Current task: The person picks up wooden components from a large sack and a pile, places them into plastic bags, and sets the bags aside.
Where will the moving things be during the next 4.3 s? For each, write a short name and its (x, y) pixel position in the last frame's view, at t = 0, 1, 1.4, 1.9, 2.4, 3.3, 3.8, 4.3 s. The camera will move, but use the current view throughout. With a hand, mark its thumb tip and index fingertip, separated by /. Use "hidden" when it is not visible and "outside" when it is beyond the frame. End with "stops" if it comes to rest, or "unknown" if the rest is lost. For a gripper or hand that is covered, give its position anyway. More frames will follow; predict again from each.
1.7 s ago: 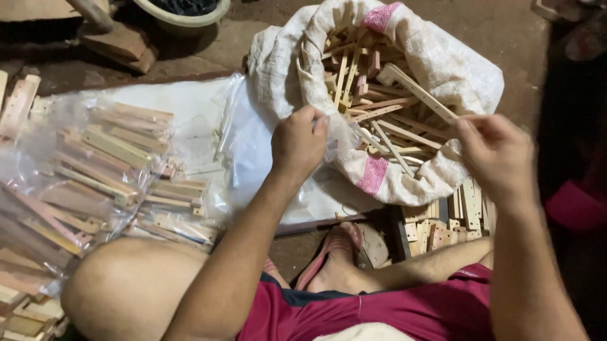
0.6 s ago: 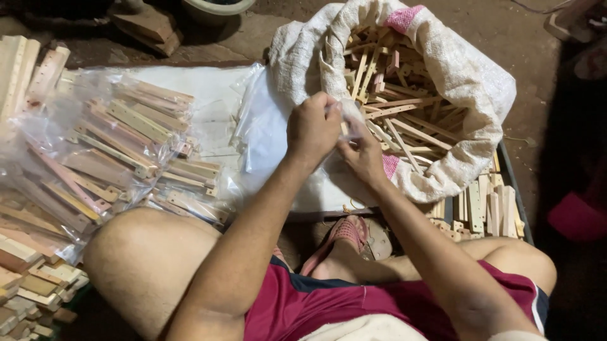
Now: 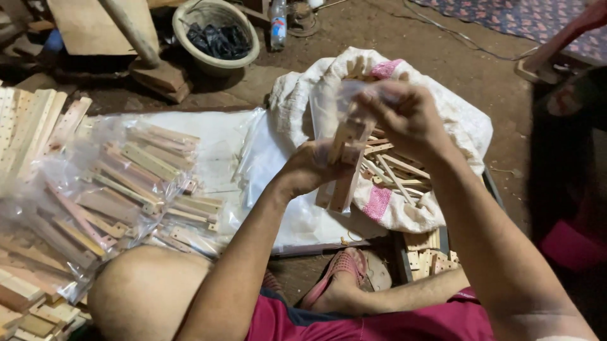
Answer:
clear plastic bag: (340, 142) (282, 166) (244, 188) (99, 197) (80, 182) (108, 176) stops
pale yellow notched wooden piece: (336, 152) (283, 183) (244, 200) (89, 202) (63, 183) (104, 180) stops
pinkish-brown drilled wooden piece: (347, 175) (306, 189) (269, 201) (114, 197) (93, 182) (124, 180) stops
clear plastic bag: hidden hidden hidden hidden hidden (289, 192) (328, 172) (343, 170)
left hand: (365, 170)/(353, 150) (250, 104)/(256, 106) (148, 124)/(151, 124) (129, 196)/(113, 200) (99, 187)/(80, 184) (283, 166)/(279, 167) (330, 155)/(332, 153) (334, 144)/(335, 148)
right hand: (361, 94)/(358, 106) (310, 219)/(310, 214) (281, 226)/(282, 225) (137, 206)/(153, 200) (140, 196)/(143, 187) (319, 178)/(320, 179) (331, 183)/(328, 184) (358, 157)/(352, 156)

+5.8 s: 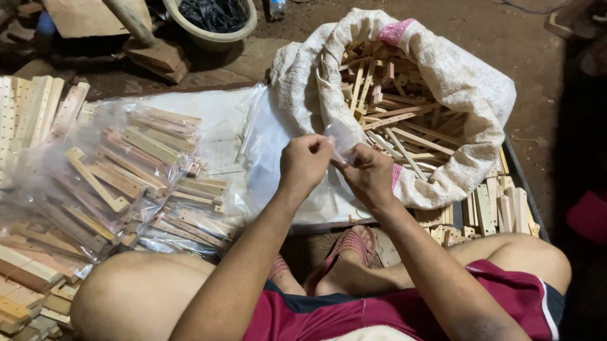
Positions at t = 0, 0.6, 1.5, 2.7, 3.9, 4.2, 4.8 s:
clear plastic bag: (340, 152) (356, 156) (324, 153) (327, 150) (326, 144) (336, 154) (339, 155)
tan notched wooden piece: hidden hidden hidden hidden (426, 123) (368, 135) hidden
left hand: (332, 144)/(332, 147) (342, 151)/(340, 147) (322, 128)/(320, 128) (321, 117)/(321, 120) (320, 119)/(321, 121) (330, 124)/(329, 129) (338, 131)/(338, 131)
right hand: (332, 158)/(341, 164) (365, 153)/(373, 158) (443, 153)/(445, 155) (396, 121)/(399, 116) (428, 130)/(429, 125) (386, 136)/(374, 134) (361, 151)/(369, 154)

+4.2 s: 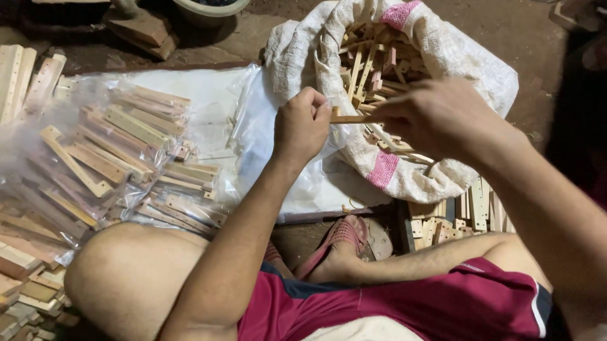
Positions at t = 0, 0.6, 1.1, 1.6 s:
clear plastic bag: (332, 137) (334, 139) (327, 134) (331, 120)
tan notched wooden piece: (365, 118) hidden hidden (320, 131)
left hand: (326, 106)/(326, 112) (334, 115)/(334, 115) (321, 109)/(325, 110) (297, 78)/(300, 90)
right hand: (383, 120)/(371, 118) (356, 136)/(364, 140) (337, 130)/(335, 109) (344, 109)/(338, 108)

